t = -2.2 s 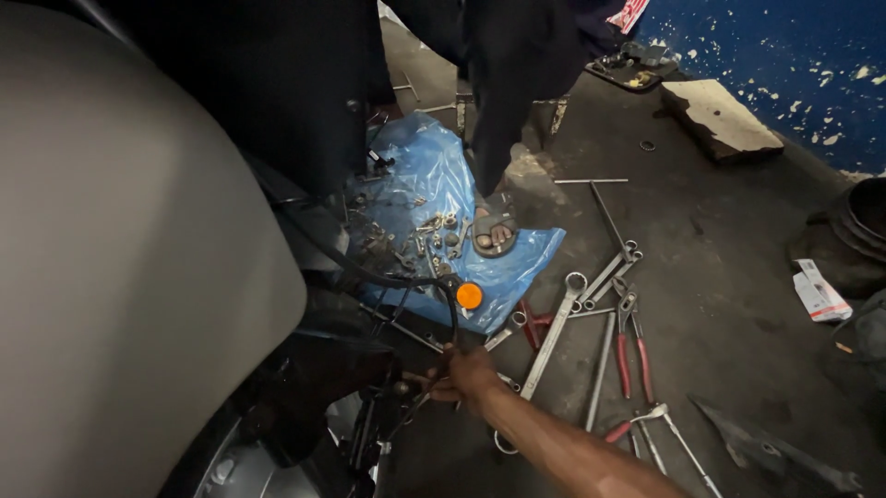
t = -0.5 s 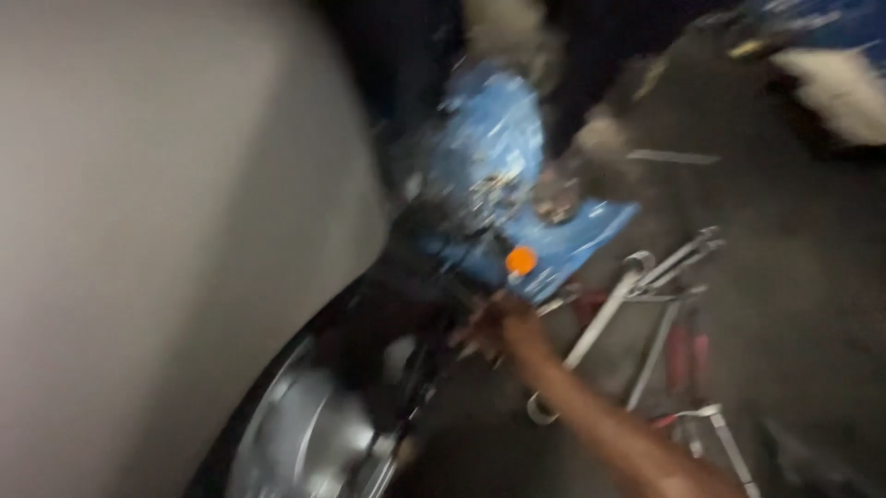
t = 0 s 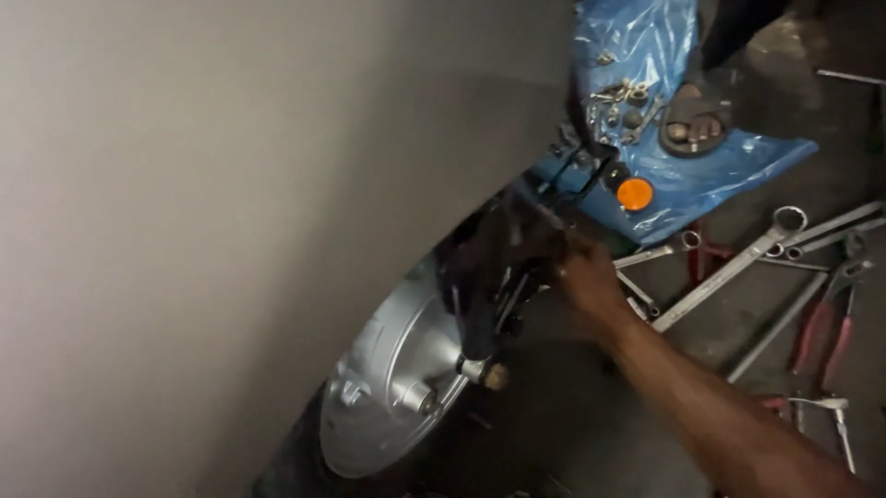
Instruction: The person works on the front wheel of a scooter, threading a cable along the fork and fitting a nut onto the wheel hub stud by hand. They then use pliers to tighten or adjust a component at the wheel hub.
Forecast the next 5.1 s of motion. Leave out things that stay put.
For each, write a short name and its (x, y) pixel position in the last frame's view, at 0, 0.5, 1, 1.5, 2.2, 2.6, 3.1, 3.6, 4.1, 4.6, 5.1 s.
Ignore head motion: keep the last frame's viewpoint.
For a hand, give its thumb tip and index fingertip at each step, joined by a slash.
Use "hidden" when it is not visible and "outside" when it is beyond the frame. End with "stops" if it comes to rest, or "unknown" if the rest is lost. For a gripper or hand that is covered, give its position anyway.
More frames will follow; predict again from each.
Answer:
black link arm with cable: (526, 284) (533, 283) (534, 275) (532, 277) (528, 283) (525, 286) (519, 297) (515, 292) (516, 296) (509, 297) (522, 282)
right hand: (565, 248)/(558, 249) (552, 281)/(538, 294) (556, 274)/(541, 289) (567, 252)/(551, 247) (556, 270)/(541, 257) (556, 275)/(542, 262) (554, 288)/(543, 272) (532, 293)/(530, 267) (535, 295)/(530, 263) (545, 270)/(539, 246) (571, 203)/(563, 200)

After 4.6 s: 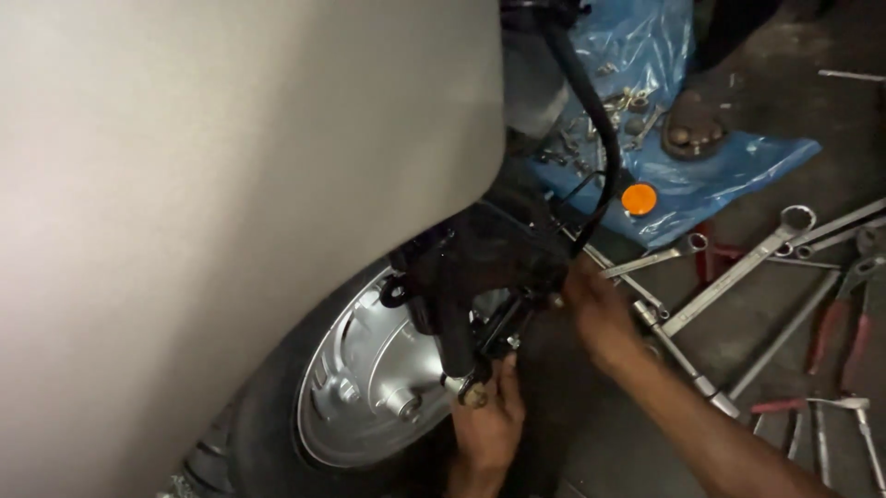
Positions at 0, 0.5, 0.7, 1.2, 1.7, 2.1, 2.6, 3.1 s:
black link arm with cable: (504, 326) (519, 312) (529, 296) (529, 296) (529, 296) (529, 296) hidden hidden
left hand: (510, 359)/(509, 366) (516, 362)/(513, 371) (526, 397)/(505, 374) (500, 462)/(503, 453) (525, 469)/(527, 455) outside/(649, 493) outside (603, 492)/(609, 465)
right hand: (548, 296)/(542, 268) (578, 226)/(570, 220) (574, 277)/(580, 259) outside outside/(645, 488) outside/(715, 492) outside outside

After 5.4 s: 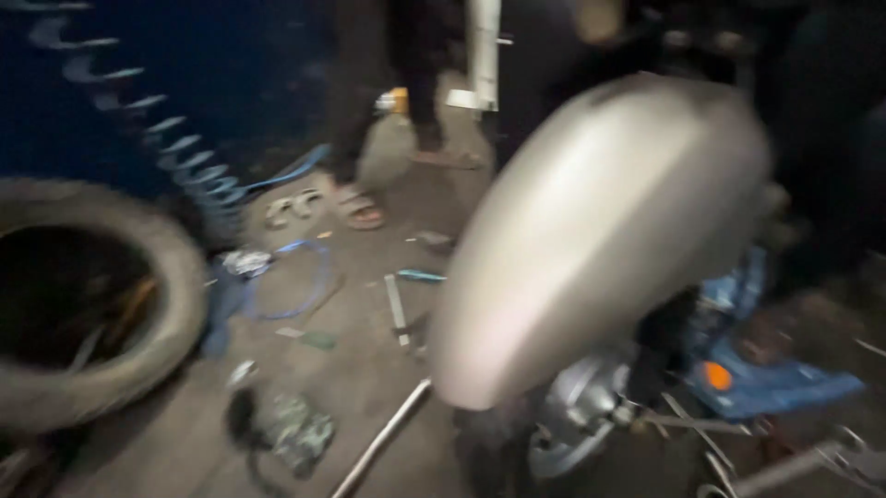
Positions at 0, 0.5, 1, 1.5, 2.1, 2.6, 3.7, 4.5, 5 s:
round metal dust cap: hidden hidden hidden outside outside outside outside outside (628, 476)
small metal washer: hidden hidden hidden hidden outside outside hidden outside (633, 468)

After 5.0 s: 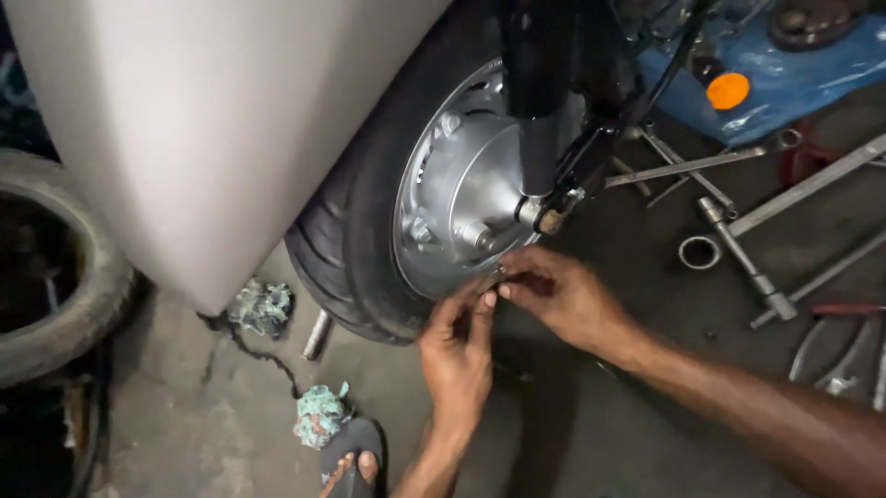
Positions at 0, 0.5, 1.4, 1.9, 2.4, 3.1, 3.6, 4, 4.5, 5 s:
round metal dust cap: (486, 284) (496, 275) (484, 269) (477, 265) (477, 264) (481, 263) (486, 262) stops
small metal washer: (501, 273) (505, 270) (501, 230) (492, 236) stops
left hand: (488, 301)/(482, 282) (497, 292)/(490, 278) (479, 258)/(474, 242) (482, 257)/(480, 224) (482, 257)/(483, 226) (487, 255)/(487, 226) (494, 253)/(489, 229) (494, 257)/(483, 236) (492, 258)/(481, 238) (492, 262)/(488, 230)
right hand: (505, 293)/(500, 272) (516, 287)/(513, 269) (506, 239)/(504, 220) (501, 244)/(502, 222) (498, 243)/(500, 223) (502, 245)/(503, 225) (504, 243)/(503, 224) (506, 248)/(502, 233) stops

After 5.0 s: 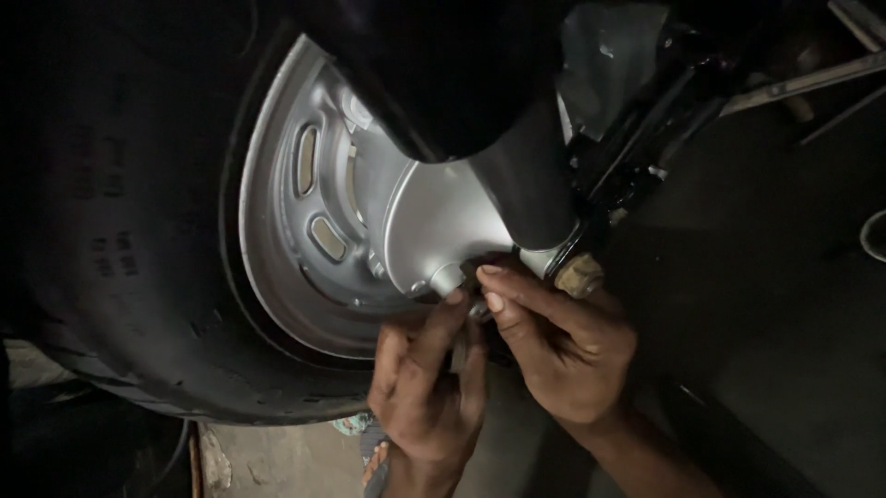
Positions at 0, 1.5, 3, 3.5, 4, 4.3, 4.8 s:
round metal dust cap: (458, 351) (422, 358) (428, 352) (419, 348) (414, 356) (410, 364) (406, 371)
small metal washer: (472, 290) (464, 294) (463, 288) (459, 284) (452, 282) (459, 281) (458, 289)
left hand: (474, 324)/(451, 289) (455, 326)/(430, 291) (456, 316)/(437, 294) (449, 310)/(437, 293) (441, 312)/(432, 310) (445, 335)/(432, 311) (441, 344)/(427, 320)
right hand: (500, 297)/(494, 273) (477, 321)/(484, 276) (498, 289)/(494, 262) (495, 287)/(486, 263) (483, 286)/(473, 268) (489, 301)/(483, 267) (479, 316)/(474, 283)

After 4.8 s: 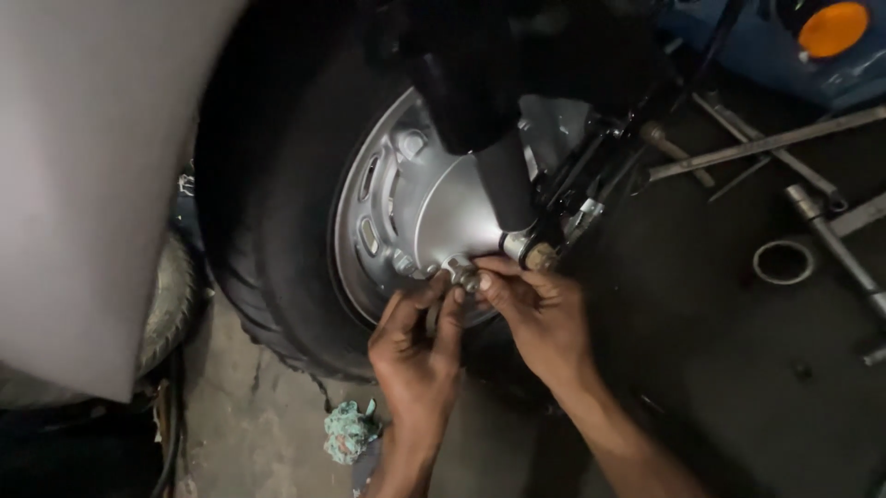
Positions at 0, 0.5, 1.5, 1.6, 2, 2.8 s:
round metal dust cap: (432, 318) (473, 332) (483, 258) (482, 256) (480, 257) (474, 258)
left hand: (457, 297)/(446, 279) (464, 343)/(461, 311) (449, 308)/(441, 287) (447, 309)/(440, 288) (475, 283)/(456, 257) (468, 280)/(457, 263)
right hand: (482, 285)/(478, 264) (477, 358)/(486, 311) (481, 286)/(491, 237) (478, 286)/(492, 233) (478, 290)/(495, 232) (478, 289)/(489, 237)

